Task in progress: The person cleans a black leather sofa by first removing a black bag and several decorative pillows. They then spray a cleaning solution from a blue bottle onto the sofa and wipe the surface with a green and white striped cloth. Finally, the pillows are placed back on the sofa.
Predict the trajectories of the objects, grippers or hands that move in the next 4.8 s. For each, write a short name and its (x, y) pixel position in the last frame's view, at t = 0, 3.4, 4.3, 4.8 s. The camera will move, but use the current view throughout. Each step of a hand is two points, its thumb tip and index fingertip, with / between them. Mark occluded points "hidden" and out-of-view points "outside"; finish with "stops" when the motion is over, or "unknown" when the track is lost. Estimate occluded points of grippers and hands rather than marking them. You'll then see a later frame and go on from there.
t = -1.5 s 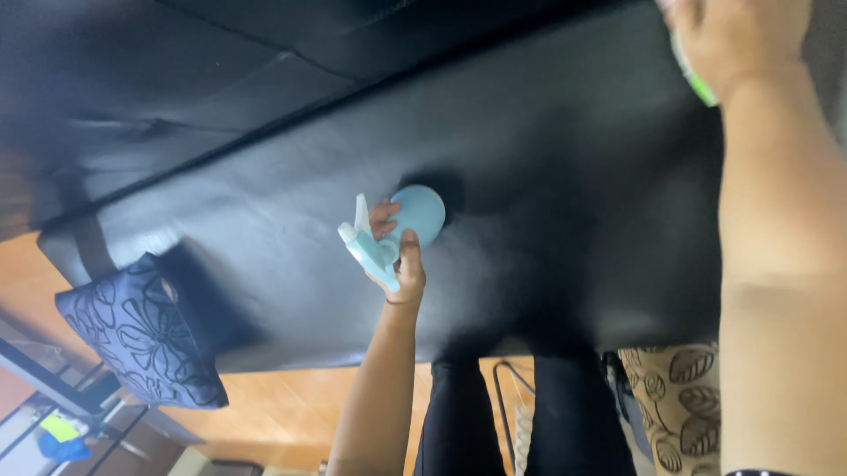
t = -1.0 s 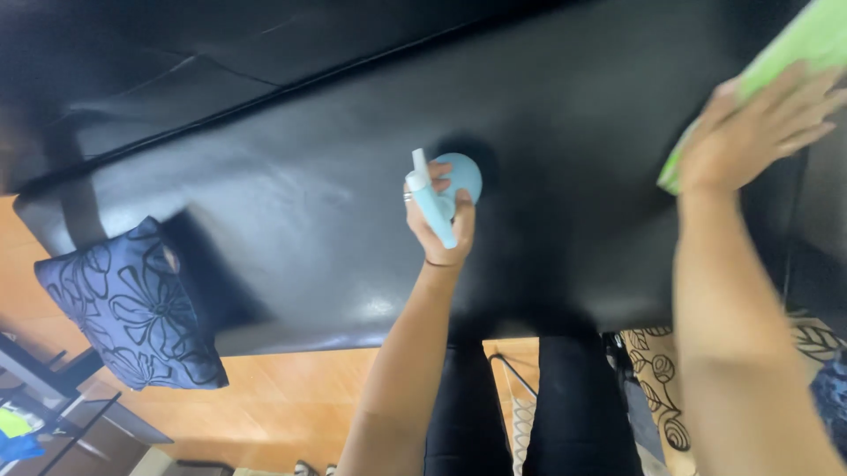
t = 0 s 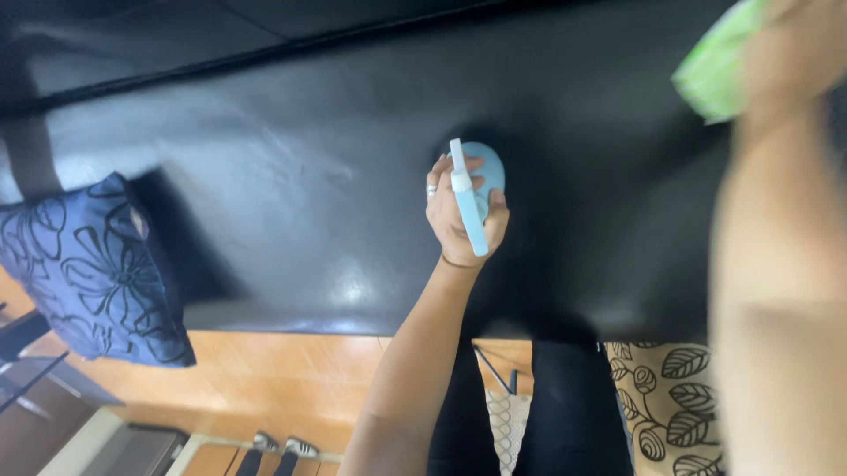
light blue spray bottle: (475, 186) (359, 215) (696, 213) (730, 193)
green and white striped cloth: (721, 63) outside (834, 166) (833, 115)
left hand: (494, 197)/(479, 177) (356, 219)/(337, 211) (677, 224)/(674, 216) (711, 197)/(705, 185)
right hand: (734, 9)/outside outside (792, 163)/outside (826, 92)/(829, 105)

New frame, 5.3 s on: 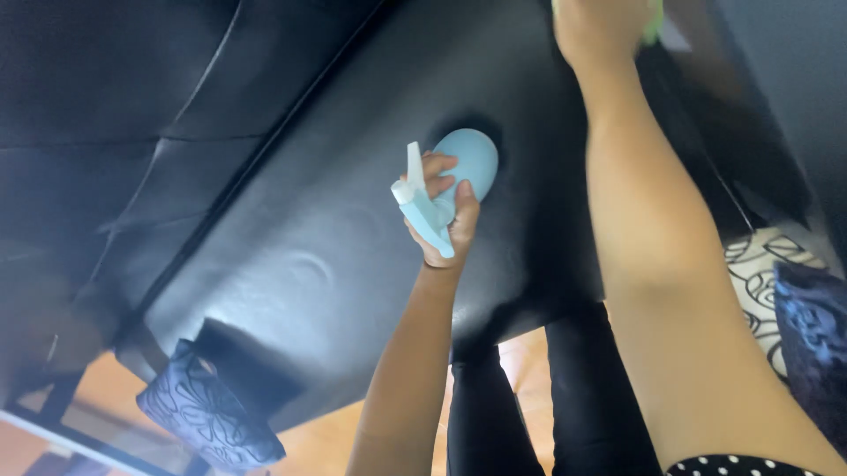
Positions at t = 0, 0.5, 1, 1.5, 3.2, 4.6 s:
light blue spray bottle: (451, 180) (453, 208) (460, 313) (436, 351) hidden (653, 137)
green and white striped cloth: (659, 73) (708, 140) (636, 254) (438, 356) (430, 236) (534, 114)
left hand: (468, 183)/(448, 176) (464, 197)/(449, 192) (488, 312)/(456, 286) (365, 320)/(379, 285) (509, 237)/(497, 235) (587, 173)/(580, 115)

